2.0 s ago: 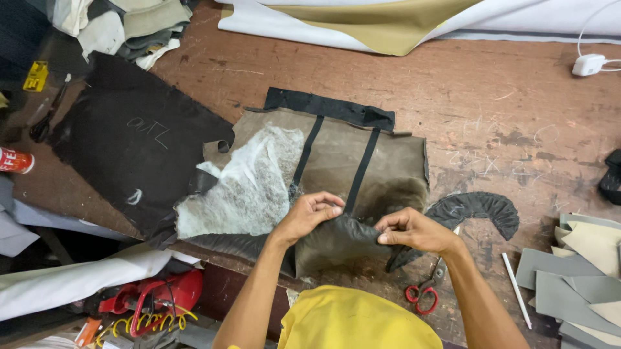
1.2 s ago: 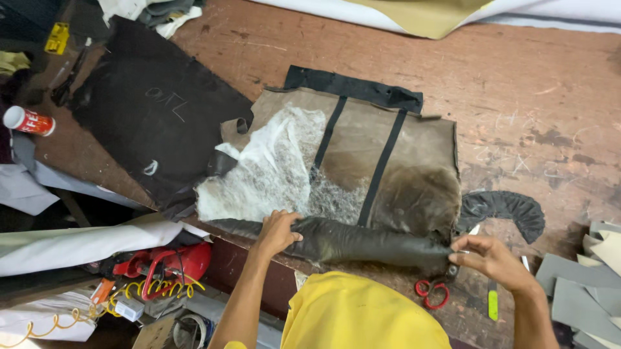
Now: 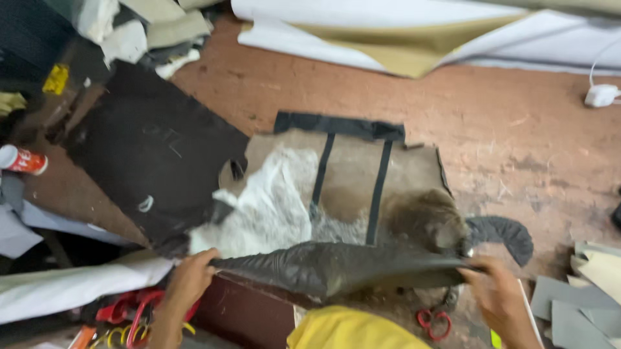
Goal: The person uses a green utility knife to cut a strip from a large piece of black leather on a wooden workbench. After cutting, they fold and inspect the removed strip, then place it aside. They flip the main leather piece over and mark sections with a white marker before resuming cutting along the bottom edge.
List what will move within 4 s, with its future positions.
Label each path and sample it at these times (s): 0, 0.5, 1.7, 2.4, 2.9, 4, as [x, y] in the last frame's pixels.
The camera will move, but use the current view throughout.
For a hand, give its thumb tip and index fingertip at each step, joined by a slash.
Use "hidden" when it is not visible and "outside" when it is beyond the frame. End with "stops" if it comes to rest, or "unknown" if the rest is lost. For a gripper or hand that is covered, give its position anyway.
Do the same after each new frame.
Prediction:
large black leather seat cover: [335, 208] [376, 117] [370, 141] [384, 165] stops
white marker pencil: [525, 301] [525, 301] [510, 288] [313, 154] [274, 97] [268, 64]
left hand: [213, 268]/[216, 255] [184, 25]/outside [322, 228]/[330, 217] [314, 166]/[318, 149] [319, 164]/[320, 123] [318, 164]/[312, 123]

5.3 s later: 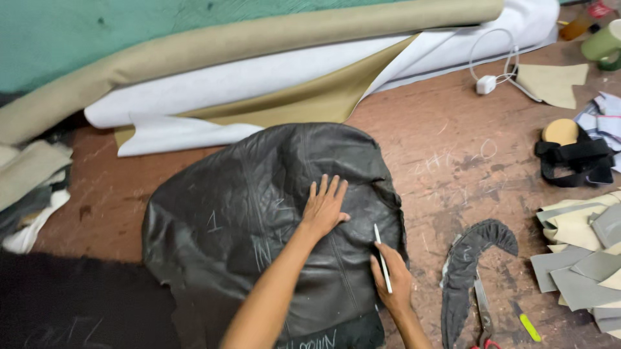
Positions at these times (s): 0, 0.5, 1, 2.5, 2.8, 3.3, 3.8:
large black leather seat cover: [277, 238] [277, 238] [277, 238] [297, 246] [300, 243] [300, 243] [297, 237]
white marker pencil: [382, 259] [356, 205] [380, 230] [519, 280] [524, 285] stops
green utility knife: [529, 326] [529, 326] [529, 326] [529, 326] [529, 326] [529, 326] [516, 316]
left hand: [346, 220]/[342, 185] [347, 225]/[340, 177] [347, 224]/[338, 179] [355, 337]/[353, 322] outside/[353, 340] [394, 323]/[378, 320] [366, 304]/[361, 293]
right hand: [374, 257]/[379, 243] [352, 201]/[353, 194] [374, 228]/[375, 223] [507, 273]/[514, 264] [505, 289]/[514, 283] [506, 327]/[509, 315] [490, 310]/[497, 293]

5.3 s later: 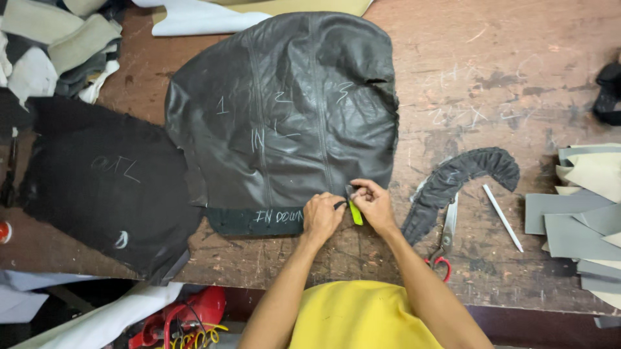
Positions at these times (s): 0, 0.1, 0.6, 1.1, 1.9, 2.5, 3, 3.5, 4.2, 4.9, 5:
green utility knife: [355, 211] [358, 214] [362, 221] [363, 223] [362, 221] [362, 220] stops
right hand: [352, 195]/[350, 185] [353, 199]/[351, 186] [358, 205]/[354, 195] [358, 206]/[355, 197] [356, 206]/[353, 196] stops

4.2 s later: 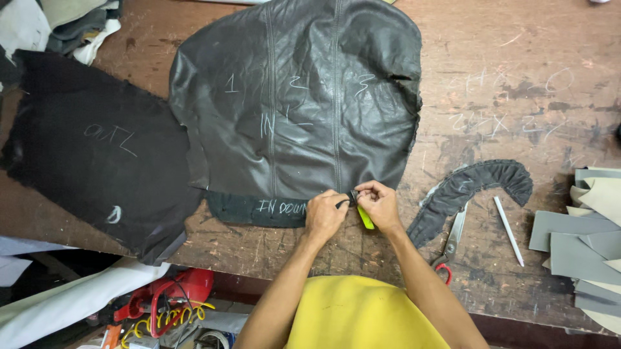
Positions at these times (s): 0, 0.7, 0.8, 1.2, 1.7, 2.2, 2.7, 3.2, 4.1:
left hand: [347, 201]/[348, 196] [345, 201]/[345, 196] [345, 200]/[344, 195] [344, 201]/[343, 196] [343, 201]/[342, 195] [342, 201]/[339, 195] [341, 201]/[339, 196] [334, 199]/[333, 193] [333, 198]/[333, 192]

